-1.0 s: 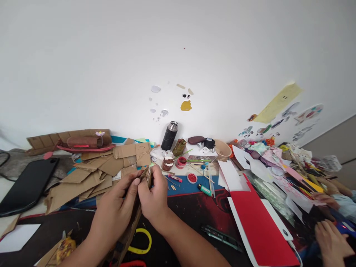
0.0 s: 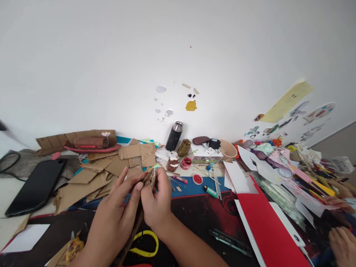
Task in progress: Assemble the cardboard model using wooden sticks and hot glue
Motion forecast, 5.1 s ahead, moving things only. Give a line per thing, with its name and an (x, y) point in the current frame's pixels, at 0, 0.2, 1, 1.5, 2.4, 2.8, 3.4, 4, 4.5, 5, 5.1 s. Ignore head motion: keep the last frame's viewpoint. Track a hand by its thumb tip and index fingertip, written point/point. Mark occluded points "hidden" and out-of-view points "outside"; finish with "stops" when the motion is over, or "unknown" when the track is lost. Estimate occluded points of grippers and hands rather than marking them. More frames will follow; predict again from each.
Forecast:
long cardboard boat hull: (135, 226) (134, 226) (133, 234) (128, 224) (128, 221) (120, 211) (125, 224) (126, 225) (127, 225) (127, 224) (126, 222)
left hand: (140, 189)/(146, 178) (138, 192)/(145, 178) (152, 182)/(155, 179) (156, 197)/(159, 174) (152, 196)/(153, 170) (147, 183)/(143, 165) (147, 196)/(154, 178) (153, 199)/(158, 178) (156, 201)/(157, 176) (155, 200)/(155, 178) (155, 201)/(155, 179)
right hand: (144, 184)/(149, 186) (141, 186)/(146, 187) (153, 184)/(156, 184) (155, 180)/(157, 180) (148, 178)/(148, 178) (155, 173)/(149, 174) (168, 167)/(159, 172) (165, 169)/(158, 176) (165, 170)/(158, 176) (165, 168)/(157, 174) (168, 167)/(158, 173)

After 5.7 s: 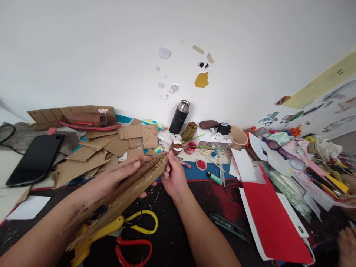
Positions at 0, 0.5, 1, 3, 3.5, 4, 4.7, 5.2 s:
long cardboard boat hull: (122, 196) (122, 177) (127, 160) (83, 145) (82, 144) (82, 142) outside outside
yellow hot glue gun: (83, 245) (83, 245) (83, 245) (83, 245) (83, 245) (83, 245) (70, 248) (71, 241)
left hand: (145, 160)/(153, 160) (136, 151)/(147, 153) (144, 168)/(147, 152) unknown
right hand: (169, 150)/(163, 157) (174, 148)/(171, 163) (175, 147)/(173, 159) (148, 166)/(149, 164) (148, 166)/(148, 167) (147, 167)/(147, 168) outside/(86, 223) (97, 239)/(92, 219)

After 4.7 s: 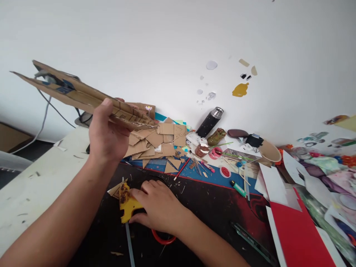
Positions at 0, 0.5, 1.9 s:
long cardboard boat hull: (89, 102) (70, 95) (124, 112)
yellow hot glue gun: (128, 204) (129, 199) (191, 161)
left hand: (112, 96)/(124, 104) (94, 91)/(108, 96) (133, 112)/(143, 113)
right hand: (123, 226)/(131, 193) (137, 207)/(135, 191) (184, 166)/(171, 171)

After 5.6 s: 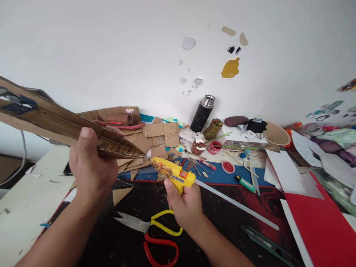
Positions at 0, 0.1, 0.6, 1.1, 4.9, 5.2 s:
long cardboard boat hull: (66, 126) (66, 126) (67, 126) hidden (112, 142) (114, 142)
yellow hot glue gun: (174, 174) (174, 174) (174, 173) (174, 172) (136, 229) (136, 229)
right hand: (165, 179)/(164, 197) (166, 179)/(167, 198) (165, 179)/(172, 199) (165, 178)/(170, 198) (169, 171)/(171, 168) (169, 171)/(171, 169)

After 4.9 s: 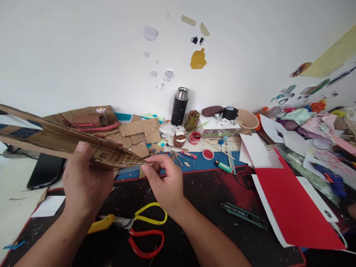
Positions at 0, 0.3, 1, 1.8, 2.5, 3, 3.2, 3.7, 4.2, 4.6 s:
long cardboard boat hull: (68, 144) (69, 144) (69, 144) (82, 138) (65, 145) (63, 139) (61, 139) (49, 137) (57, 138) (67, 139)
right hand: (142, 165)/(145, 162) (142, 165)/(145, 163) (143, 165)/(145, 166) (147, 162)/(150, 163) (144, 166)/(146, 168) (140, 168)/(142, 165) (140, 166)/(142, 164) (162, 151)/(163, 160) (141, 164)/(148, 167) (137, 168)/(144, 163)

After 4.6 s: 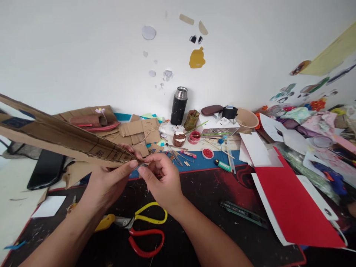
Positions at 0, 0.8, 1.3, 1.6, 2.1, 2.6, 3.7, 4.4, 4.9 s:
long cardboard boat hull: (66, 139) (72, 140) (71, 142) (71, 142) (72, 140) (73, 139) (77, 139) (75, 139) (74, 138)
left hand: (139, 160)/(133, 151) (142, 161)/(135, 152) (143, 161)/(136, 150) (144, 161)/(138, 149) (143, 161)/(137, 151) (144, 160)/(138, 150) (145, 158)/(140, 155) (143, 157)/(138, 154) (142, 157)/(137, 154)
right hand: (136, 168)/(143, 163) (141, 166)/(146, 165) (142, 165)/(146, 165) (141, 165)/(146, 167) (142, 165)/(147, 167) (142, 165)/(146, 167) (142, 164)/(146, 166) (142, 164)/(145, 164) (151, 157)/(153, 164)

